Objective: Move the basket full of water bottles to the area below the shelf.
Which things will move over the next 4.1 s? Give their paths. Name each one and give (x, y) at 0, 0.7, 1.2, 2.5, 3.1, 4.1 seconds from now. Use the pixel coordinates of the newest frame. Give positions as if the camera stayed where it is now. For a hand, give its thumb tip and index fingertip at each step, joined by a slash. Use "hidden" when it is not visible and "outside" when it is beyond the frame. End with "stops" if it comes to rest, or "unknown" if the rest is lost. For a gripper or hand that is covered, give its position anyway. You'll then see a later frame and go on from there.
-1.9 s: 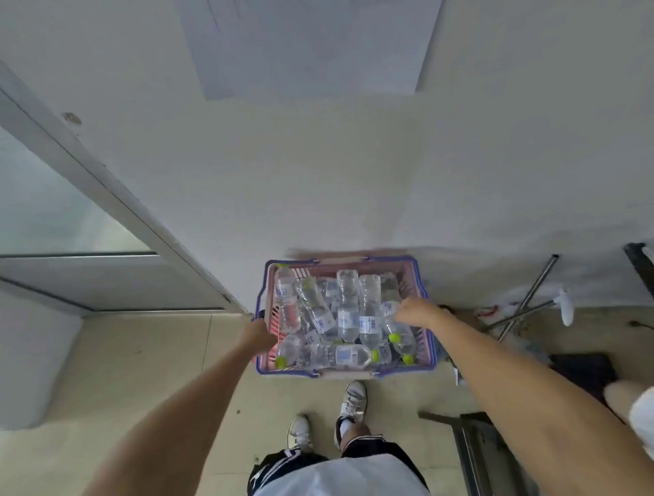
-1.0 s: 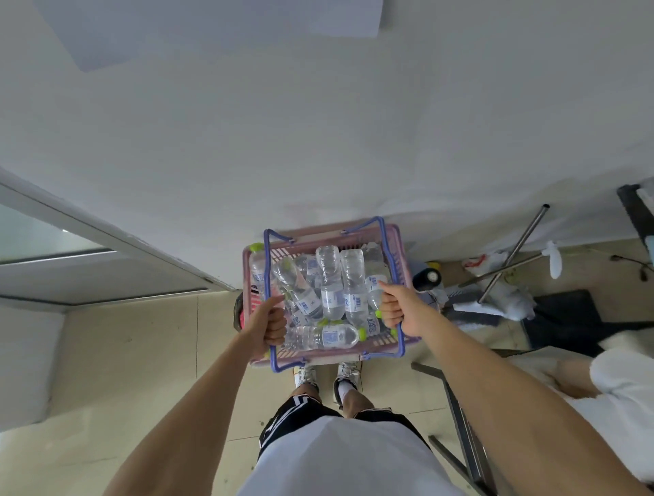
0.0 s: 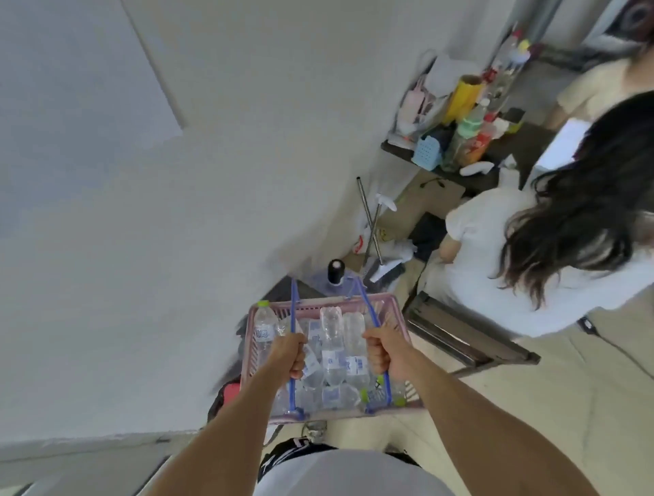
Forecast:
pink basket with blue handles: (325, 358) outside outside outside outside outside
clear water bottle with lime cap: (332, 343) outside outside outside outside outside
clear water bottle with lime cap: (266, 329) (536, 433) outside outside outside outside
left hand: (302, 347)/(291, 347) (548, 478)/(557, 493) outside outside outside outside
right hand: (364, 341)/(383, 341) outside outside outside outside outside

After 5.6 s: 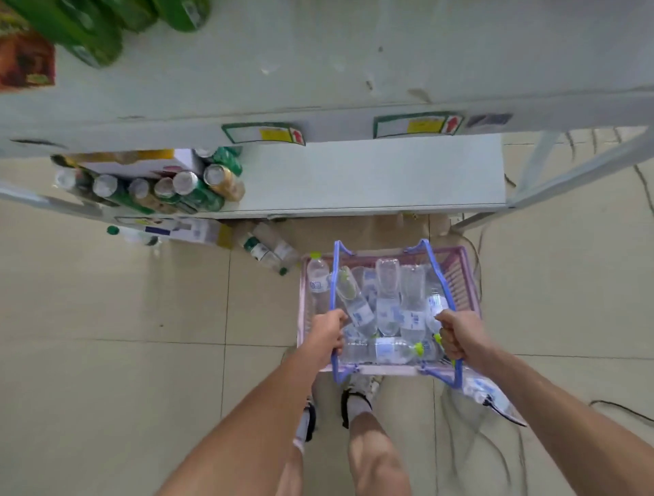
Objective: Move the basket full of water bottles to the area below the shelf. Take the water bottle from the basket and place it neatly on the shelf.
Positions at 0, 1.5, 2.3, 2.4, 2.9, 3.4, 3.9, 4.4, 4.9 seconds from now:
pink basket with blue handles: (388, 310) (387, 296) (383, 271) (382, 266) (383, 249) (384, 254) stops
clear water bottle with lime cap: (355, 300) (364, 285) (360, 264) (359, 260) (358, 243) (358, 242) (357, 243) (358, 245) (358, 248)
clear water bottle with lime cap: (387, 297) (397, 286) (392, 264) (390, 260) (390, 243) (388, 243) stops
clear water bottle with lime cap: (413, 303) (416, 296) (410, 275) (409, 271) (408, 253) stops
clear water bottle with lime cap: (436, 305) (436, 292) (429, 269) (428, 264) (428, 245) stops
clear water bottle with lime cap: (319, 284) (341, 279) (336, 256) (335, 252) (334, 239) stops
clear water bottle with lime cap: (381, 351) (379, 331) (374, 307) (373, 302) (373, 285) stops
clear water bottle with lime cap: hidden (335, 322) (331, 299) (330, 296) (330, 279) stops
left hand: (344, 324)/(341, 327) (318, 306)/(302, 309) (314, 278)/(294, 278) (313, 275)/(295, 276) (314, 262)/(293, 259) (363, 275)/(359, 265) (357, 255)/(352, 236) (363, 246)/(365, 242) (347, 255)/(365, 245)
right hand: (439, 322)/(459, 326) (462, 313)/(485, 318) (457, 290)/(470, 289) (455, 283)/(468, 283) (452, 264)/(470, 258) (405, 270)/(401, 252) (395, 243)/(392, 221) (377, 238)/(394, 219) (375, 242)/(402, 216)

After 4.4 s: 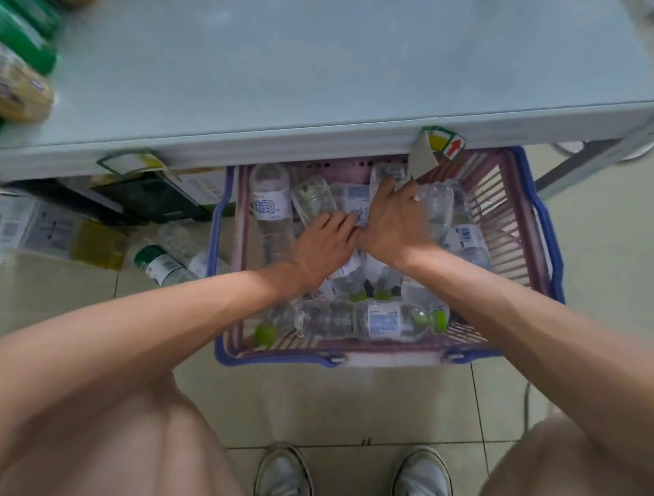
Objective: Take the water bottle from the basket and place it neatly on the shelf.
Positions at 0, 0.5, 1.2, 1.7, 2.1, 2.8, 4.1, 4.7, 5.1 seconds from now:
clear water bottle with lime cap: (329, 235) (330, 243) (331, 243) (315, 246) (326, 269) outside outside outside outside
clear water bottle with lime cap: (385, 230) (383, 236) (374, 245) (354, 300) (430, 306) outside outside outside outside
left hand: (339, 239)/(345, 235) (311, 262)/(344, 240) (306, 237)/(347, 226) (293, 241)/(341, 241) (316, 297)/(331, 261) outside (240, 6)/outside (222, 31)/outside (305, 218)/(309, 227)
right hand: (366, 223)/(397, 184) (363, 228)/(413, 176) (394, 259)/(361, 207) (333, 274)/(349, 260) (415, 301)/(373, 240) (453, 88)/outside outside (284, 7)/outside (329, 130)/(321, 131)

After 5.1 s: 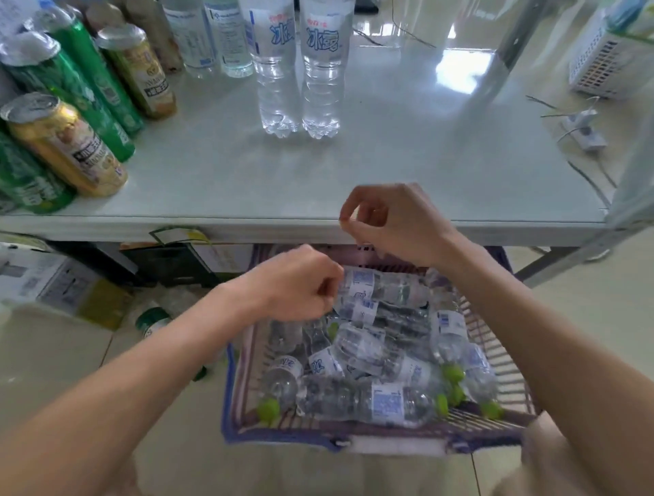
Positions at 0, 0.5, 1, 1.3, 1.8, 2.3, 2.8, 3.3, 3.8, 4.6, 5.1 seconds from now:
clear water bottle with lime cap: (386, 360) (399, 364) (379, 347) (373, 322) (330, 161) (403, 72) (390, 61) (374, 45) stops
clear water bottle with lime cap: (447, 325) (447, 331) (438, 330) (439, 291) (593, 98) (476, 78) (449, 63) (428, 51) stops
clear water bottle with lime cap: (286, 332) (286, 332) (286, 332) (286, 332) (286, 332) (286, 332) (286, 332) (286, 332) (286, 332) (285, 290) (293, 284)
clear water bottle with lime cap: (376, 287) (376, 287) (376, 287) (376, 287) (376, 287) (376, 287) (376, 287) (376, 287) (376, 287) (363, 284) (366, 294)
left hand: (322, 294)/(326, 302) (369, 358)/(401, 335) (334, 343)/(359, 315) (323, 336)/(358, 288) (332, 254)/(344, 201) (417, 138)/(386, 105) (399, 142)/(345, 120) (369, 149)/(361, 142) (368, 225)/(371, 224) (310, 298)/(292, 305) (317, 299)/(302, 300)
right hand: (350, 225)/(345, 225) (450, 307)/(423, 304) (450, 348)/(425, 303) (429, 331)/(441, 309) (517, 147)/(526, 120) (431, 111)/(454, 90) (409, 156)/(438, 127) (399, 134)/(414, 120) (412, 177)/(407, 172) (378, 305)/(377, 288) (397, 317)/(381, 287)

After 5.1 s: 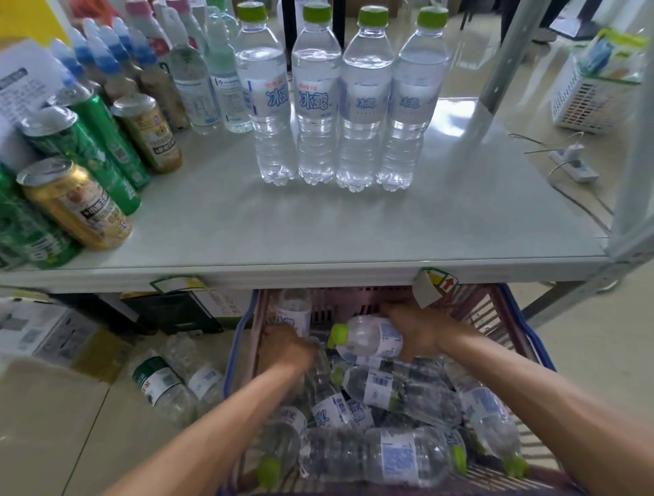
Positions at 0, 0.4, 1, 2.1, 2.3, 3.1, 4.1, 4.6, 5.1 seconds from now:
clear water bottle with lime cap: (293, 329) (309, 330) (331, 319) (475, 123) (469, 122) (463, 108) (450, 120) stops
clear water bottle with lime cap: (370, 336) (374, 334) (469, 236) (537, 133) (532, 129) (516, 111) (501, 144) stops
clear water bottle with lime cap: (328, 399) (328, 399) (328, 399) hidden hidden hidden (328, 396) (330, 410) (339, 411)
clear water bottle with lime cap: (381, 455) (381, 455) (381, 455) hidden hidden hidden (380, 457) (366, 386) (329, 359)
left hand: (319, 344)/(303, 345) (322, 352)/(296, 312) (312, 359)/(353, 316) (474, 176)/(430, 125) (468, 194)/(419, 176) (428, 216)/(440, 191) (313, 395)/(347, 372) (327, 389)/(347, 369) (317, 373)/(324, 340)
right hand: (403, 361)/(385, 328) (406, 368)/(382, 330) (454, 290)/(432, 241) (468, 215)/(485, 192) (464, 209)/(503, 185) (468, 198)/(486, 175) (410, 490)/(380, 435) (372, 408)/(343, 349) (331, 401)/(323, 352)

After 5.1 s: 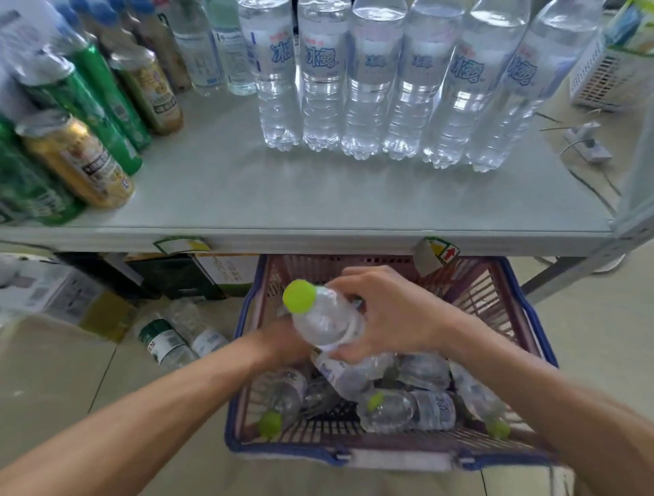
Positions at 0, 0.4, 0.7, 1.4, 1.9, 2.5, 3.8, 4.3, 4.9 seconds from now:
clear water bottle with lime cap: (337, 370) (347, 278) (292, 125) (265, 83) stops
clear water bottle with lime cap: (329, 319) (448, 77) (389, 78) (330, 84) (322, 79) stops
clear water bottle with lime cap: (283, 401) (283, 401) (283, 401) (283, 401) (283, 401) (283, 401) (306, 389) (341, 271) (374, 101)
clear water bottle with lime cap: (414, 369) (414, 369) (414, 369) (414, 369) (414, 369) (414, 369) (394, 317) (501, 117) (449, 108)
left hand: (317, 336)/(324, 306) (318, 307)/(351, 263) (293, 201)/(299, 154) (287, 142)/(271, 123) (302, 150)/(270, 121) (292, 170)/(261, 176) (282, 390)/(319, 378) (317, 307)/(336, 282) (396, 132)/(368, 117)
right hand: (330, 359)/(324, 314) (419, 87)/(434, 20) (360, 90)/(392, 55) (321, 173)/(333, 150) (311, 159)/(330, 137) (390, 307)/(385, 311) (417, 358)/(393, 311) (463, 192)/(482, 126) (412, 144)/(458, 117)

